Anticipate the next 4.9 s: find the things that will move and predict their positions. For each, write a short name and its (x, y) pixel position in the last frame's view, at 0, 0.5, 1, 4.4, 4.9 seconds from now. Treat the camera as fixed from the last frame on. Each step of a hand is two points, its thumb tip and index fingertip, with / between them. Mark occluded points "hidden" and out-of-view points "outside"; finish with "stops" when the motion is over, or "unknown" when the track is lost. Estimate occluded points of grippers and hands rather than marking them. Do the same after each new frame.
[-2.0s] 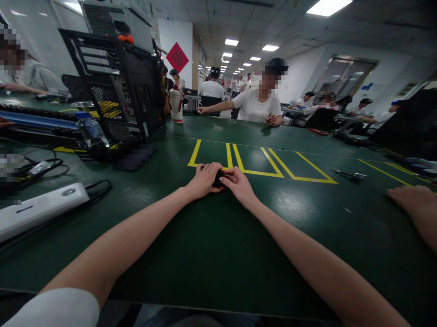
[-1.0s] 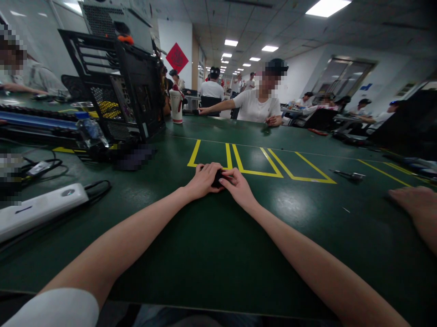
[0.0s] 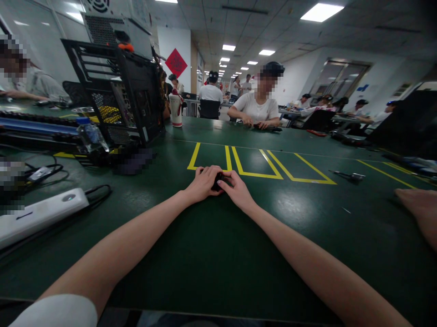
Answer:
black computer mouse: (218, 182) (219, 180) (219, 179) (45, 253) (98, 236)
left hand: (220, 190)/(223, 173) (220, 190)/(224, 173) (222, 188)/(221, 170) (62, 250)/(68, 235) (107, 240)/(112, 224)
right hand: (220, 183)/(221, 176) (221, 183)/(221, 175) (229, 183)/(228, 175) (353, 264)/(369, 287) unknown

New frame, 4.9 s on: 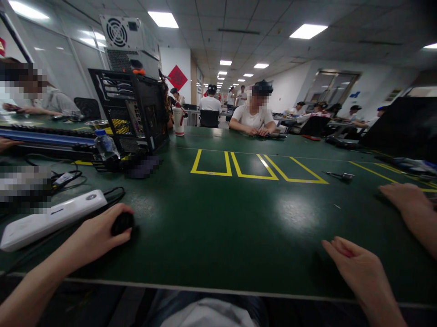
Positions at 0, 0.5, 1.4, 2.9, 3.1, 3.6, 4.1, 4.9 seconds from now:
black computer mouse: (122, 223) (204, 190) (220, 186) (217, 191) stops
left hand: (129, 226)/(131, 215) (210, 198)/(210, 188) (224, 196)/(227, 176) (222, 201)/(223, 181) stops

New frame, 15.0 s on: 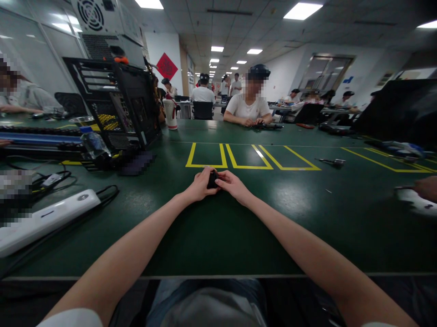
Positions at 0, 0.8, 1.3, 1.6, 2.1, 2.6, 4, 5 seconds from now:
black computer mouse: (212, 179) (213, 180) (213, 183) (214, 183) (213, 183) (213, 182) (234, 171) (100, 231)
left hand: (219, 189)/(218, 173) (220, 188)/(217, 172) (218, 193)/(219, 175) (219, 193)/(219, 175) (219, 193)/(218, 174) (219, 192)/(218, 173) (239, 174)/(232, 158) (116, 231)/(124, 216)
right hand: (217, 182)/(216, 176) (218, 180)/(217, 176) (218, 187)/(219, 178) (217, 183)/(218, 178) (217, 183)/(218, 176) (218, 182)/(218, 177) (244, 177)/(245, 170) (302, 221)/(304, 210)

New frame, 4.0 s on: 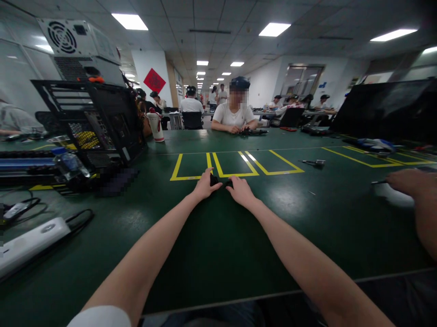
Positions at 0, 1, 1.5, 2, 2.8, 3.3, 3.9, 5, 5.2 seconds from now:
black computer mouse: (216, 182) (52, 274) (37, 282) (23, 289) (198, 189) (195, 193) stops
left hand: (222, 185)/(215, 169) (74, 269)/(85, 250) unknown
right hand: (227, 187)/(228, 180) (280, 233)/(281, 220) (303, 227)/(305, 221) (296, 230)/(297, 223) (200, 183)/(200, 183) (199, 193)/(197, 184) stops

